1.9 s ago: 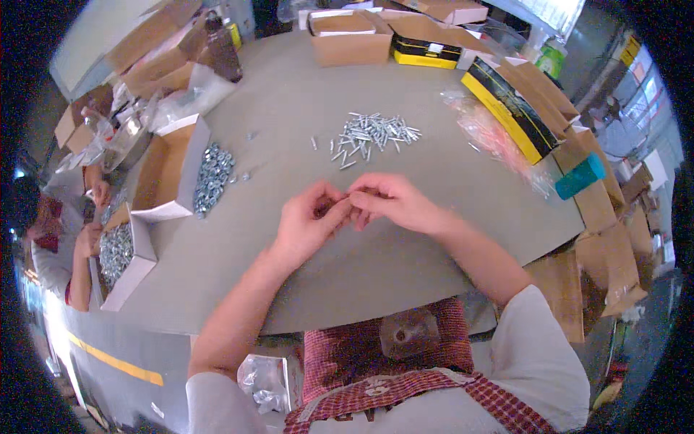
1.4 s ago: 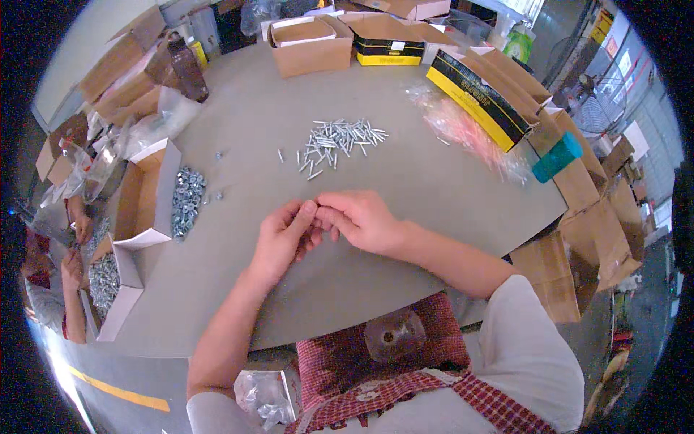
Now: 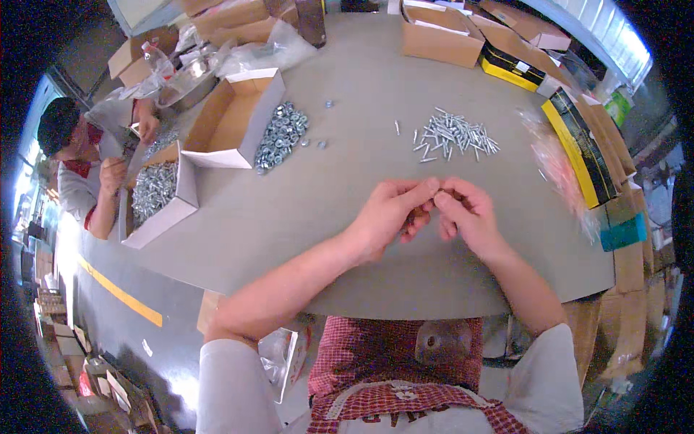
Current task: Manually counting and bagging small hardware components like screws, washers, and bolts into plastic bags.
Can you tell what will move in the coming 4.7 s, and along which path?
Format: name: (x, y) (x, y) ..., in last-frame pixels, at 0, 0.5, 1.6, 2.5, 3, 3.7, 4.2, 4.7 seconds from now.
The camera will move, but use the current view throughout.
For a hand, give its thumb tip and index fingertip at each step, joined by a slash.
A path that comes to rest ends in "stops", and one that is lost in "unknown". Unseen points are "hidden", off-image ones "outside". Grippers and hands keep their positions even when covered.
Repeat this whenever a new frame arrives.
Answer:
small metal nut: (439, 190) (442, 204) (438, 210) (433, 198) (430, 192) hidden hidden hidden
pile of metal flange nuts: (281, 135) (281, 135) (281, 135) (281, 135) (281, 135) (281, 135) (286, 154) (345, 169)
left hand: (433, 184)/(429, 208) (440, 195)/(432, 215) (434, 193)/(424, 215) (434, 195)/(422, 217) (398, 169)/(381, 183) (360, 128)/(356, 106) (349, 158)/(321, 128) (360, 189)/(321, 145)
right hand: (439, 194)/(435, 202) (441, 213)/(440, 214) (427, 221)/(432, 215) (429, 209)/(425, 212) (429, 200)/(426, 196) (427, 188)/(419, 171) (429, 187)/(421, 177) (434, 180)/(425, 168)

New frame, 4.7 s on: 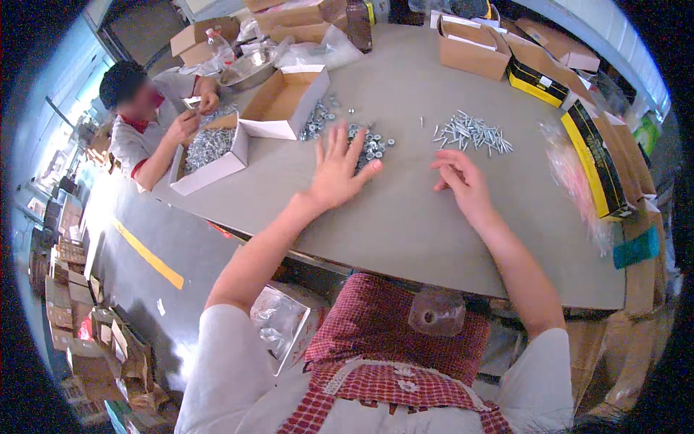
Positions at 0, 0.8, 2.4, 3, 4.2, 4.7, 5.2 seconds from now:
pile of metal flange nuts: (367, 148) (384, 153) (368, 158) stops
small clear zip bag: hidden hidden (562, 252) (517, 224) (451, 310) (457, 317) (452, 307)
left hand: (379, 168)/(352, 130) (362, 176)/(364, 157) (497, 280)/(518, 248) (507, 281)/(515, 232) (445, 319)/(442, 311) (453, 320)/(451, 323) (448, 308)/(449, 309)
right hand: (443, 166)/(437, 157) (525, 156)/(533, 139) (577, 265)/(585, 250) (561, 274)/(579, 255) (440, 330)/(451, 325) (448, 336)/(466, 341) (456, 324)/(463, 307)

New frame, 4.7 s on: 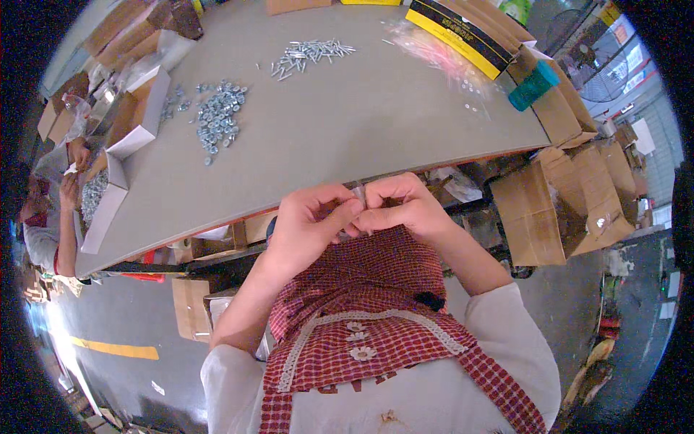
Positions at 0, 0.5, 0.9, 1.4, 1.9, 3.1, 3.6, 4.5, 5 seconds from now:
small clear zip bag: (359, 202) (349, 195) (340, 192) (335, 194) (329, 192) (328, 193) (323, 198) (328, 205) (320, 175)
left hand: (356, 206)/(359, 212) (345, 198)/(348, 199) (337, 197)/(339, 198) (333, 200)/(332, 203) (324, 197)/(326, 197) (325, 195)/(325, 196) (318, 197)/(318, 198) (317, 214)/(309, 215) (299, 163)/(313, 167)
right hand: (360, 223)/(384, 221) (362, 208)/(358, 189) (356, 207)/(346, 186) (346, 212)/(345, 192) (341, 206)/(340, 196) (341, 206)/(338, 200) (331, 216)/(327, 193) (343, 205)/(344, 194) (351, 198)/(342, 194)

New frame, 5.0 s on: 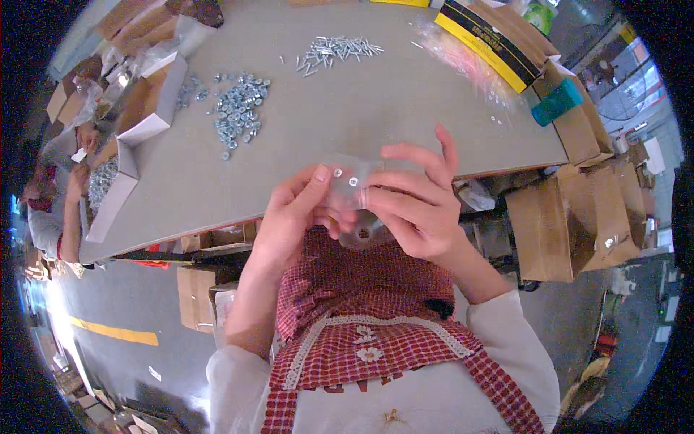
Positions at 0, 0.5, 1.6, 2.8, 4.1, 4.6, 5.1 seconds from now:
clear plastic funnel: (368, 231) (368, 231) (371, 223) (376, 218) (374, 218) (366, 223) hidden
small clear zip bag: (347, 183) (331, 165) hidden hidden hidden hidden (321, 270)
small bunch of silver screws: hidden hidden (378, 85) (369, 221) hidden hidden hidden
left hand: (326, 169)/(338, 173) (300, 166)/(289, 142) (372, 238)/(362, 232) (396, 247)/(387, 230) (393, 228)/(380, 208) (379, 241)/(371, 225) (345, 290)/(344, 248)
right hand: (378, 209)/(370, 205) (351, 199)/(337, 178) (388, 110)/(386, 83) (353, 196)/(336, 191) (392, 235)/(369, 210) (383, 240)/(368, 224) (342, 268)/(332, 264)

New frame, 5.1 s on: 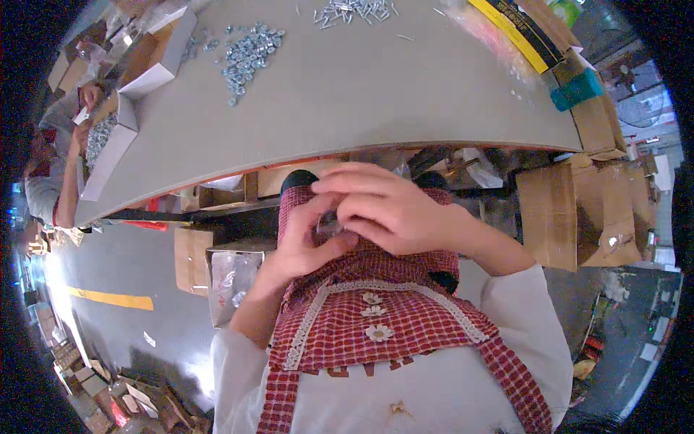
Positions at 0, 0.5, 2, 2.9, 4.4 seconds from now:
small clear zip bag: (329, 225) (386, 183) hidden hidden hidden
small clear zip bag: hidden hidden (427, 123) (397, 151) (382, 150)
left hand: (352, 249)/(355, 203) (373, 178)/(372, 175) (417, 111)/(421, 117) (385, 132)/(376, 120) (367, 155)/(362, 154)
right hand: (352, 224)/(342, 218) (399, 187)/(395, 169) (442, 137)/(446, 126) (413, 168)/(417, 170) (395, 154)/(399, 145)

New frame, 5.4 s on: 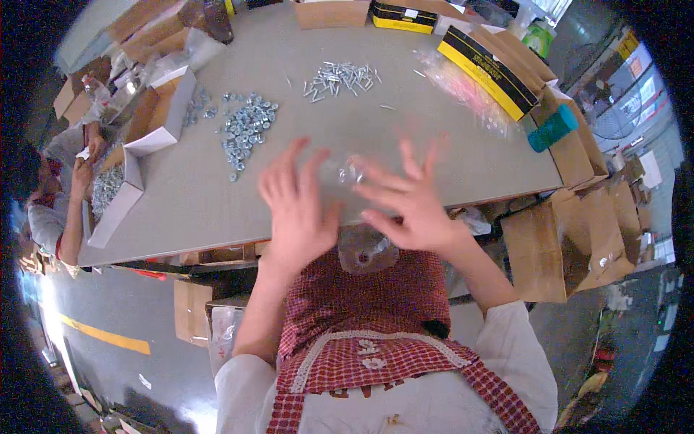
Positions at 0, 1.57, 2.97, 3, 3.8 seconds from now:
clear plastic funnel: (368, 248) (371, 247) (384, 238) (383, 238) (367, 241)
small bunch of metal nuts: hidden hidden (305, 166) (304, 165) (366, 240)
left hand: (320, 183)/(317, 162) (392, 266)/(381, 250) (394, 257)/(380, 239) (393, 256)/(380, 239) (380, 246)/(368, 240)
right hand: (368, 213)/(357, 195) (375, 230)/(379, 256) (301, 174)/(288, 161) (303, 168)/(290, 157) (404, 237)/(404, 266)

